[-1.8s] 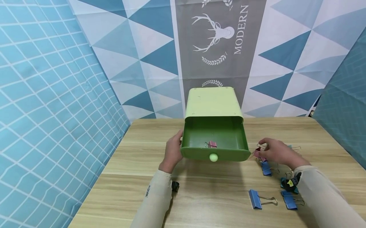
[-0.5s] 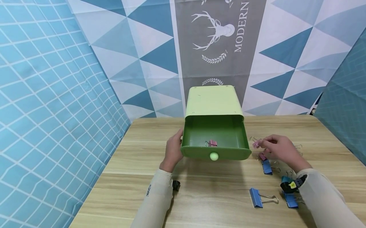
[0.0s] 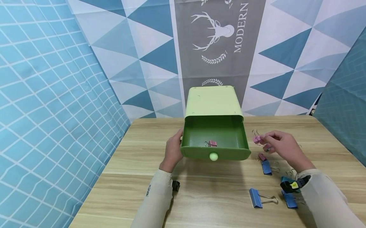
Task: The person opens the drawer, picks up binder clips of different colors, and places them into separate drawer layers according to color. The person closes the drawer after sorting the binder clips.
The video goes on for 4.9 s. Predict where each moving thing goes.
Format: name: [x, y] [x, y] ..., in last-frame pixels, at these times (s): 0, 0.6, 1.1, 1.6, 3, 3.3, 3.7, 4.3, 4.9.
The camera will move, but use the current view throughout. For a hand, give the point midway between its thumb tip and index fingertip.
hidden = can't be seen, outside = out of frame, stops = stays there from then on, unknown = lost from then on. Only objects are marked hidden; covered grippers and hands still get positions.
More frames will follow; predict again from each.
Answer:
pink binder clip: [257, 139] [256, 133] [253, 129] [243, 126] [207, 135] [200, 144] stops
right hand: [260, 138] [260, 132] [258, 128] [246, 125] [205, 133] [208, 130] [225, 122] [243, 121] [251, 128]

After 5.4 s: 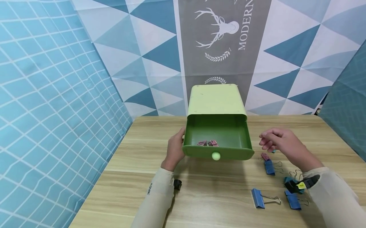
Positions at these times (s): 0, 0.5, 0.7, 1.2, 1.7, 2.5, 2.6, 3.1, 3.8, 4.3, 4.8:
pink binder clip: [265, 156] [265, 156] [265, 156] [266, 155] [266, 155] [263, 151] [263, 149] [265, 144] [263, 131] [247, 123] [227, 126]
right hand: [260, 136] [261, 144] [260, 147] [260, 154] [261, 157] [265, 149] [265, 148] [266, 140] [267, 128] [252, 121] [230, 125]

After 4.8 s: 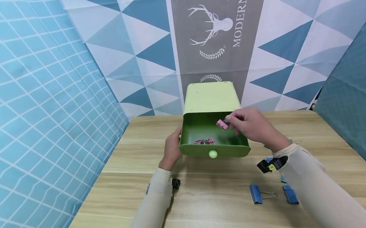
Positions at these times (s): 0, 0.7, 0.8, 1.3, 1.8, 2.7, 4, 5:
pink binder clip: [222, 124] [215, 137] stops
green drawer with round knob: [214, 138] [214, 138] [214, 138] [214, 138] [214, 138] [214, 138] [214, 138] [215, 127]
right hand: [226, 123] [215, 133] [214, 132] [215, 129] [215, 131] [220, 139] [208, 163] [208, 139]

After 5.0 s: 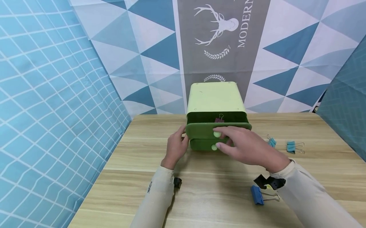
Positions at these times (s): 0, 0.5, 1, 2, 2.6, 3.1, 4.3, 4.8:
green drawer with round knob: [218, 127] [217, 122] [217, 119] stops
green drawer with round knob: hidden [215, 133] [215, 133] [216, 133] [216, 133] [215, 138] [219, 153] [219, 154]
left hand: [188, 128] [188, 127] [189, 124] [192, 111] stops
right hand: [212, 139] [211, 131] [212, 129] [213, 139] [208, 139] [208, 143] [210, 177] [213, 183]

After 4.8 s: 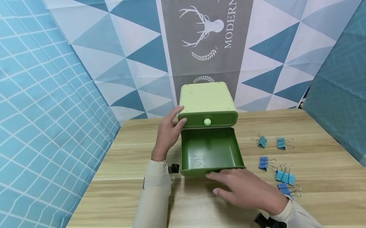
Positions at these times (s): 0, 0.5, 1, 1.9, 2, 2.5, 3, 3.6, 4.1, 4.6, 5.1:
large blue binder clip: [252, 194] [252, 194] [252, 194] [252, 194] [252, 194] [252, 194] [251, 192] [250, 191] [249, 191] [249, 189] [251, 185]
right hand: [206, 187] [217, 188] [231, 187] [239, 191] [239, 192] [240, 193] [241, 195] [241, 191] [241, 191] [243, 191] [248, 188]

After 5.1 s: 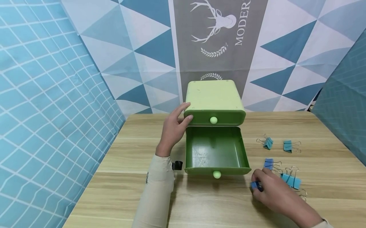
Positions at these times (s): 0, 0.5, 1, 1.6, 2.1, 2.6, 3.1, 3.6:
large blue binder clip: [256, 187] [260, 181] [263, 175] [263, 163] [251, 153] [234, 152] [223, 154] [208, 158]
right hand: [252, 189] [257, 183] [260, 177] [260, 163] [249, 153] [231, 151] [220, 154] [204, 159]

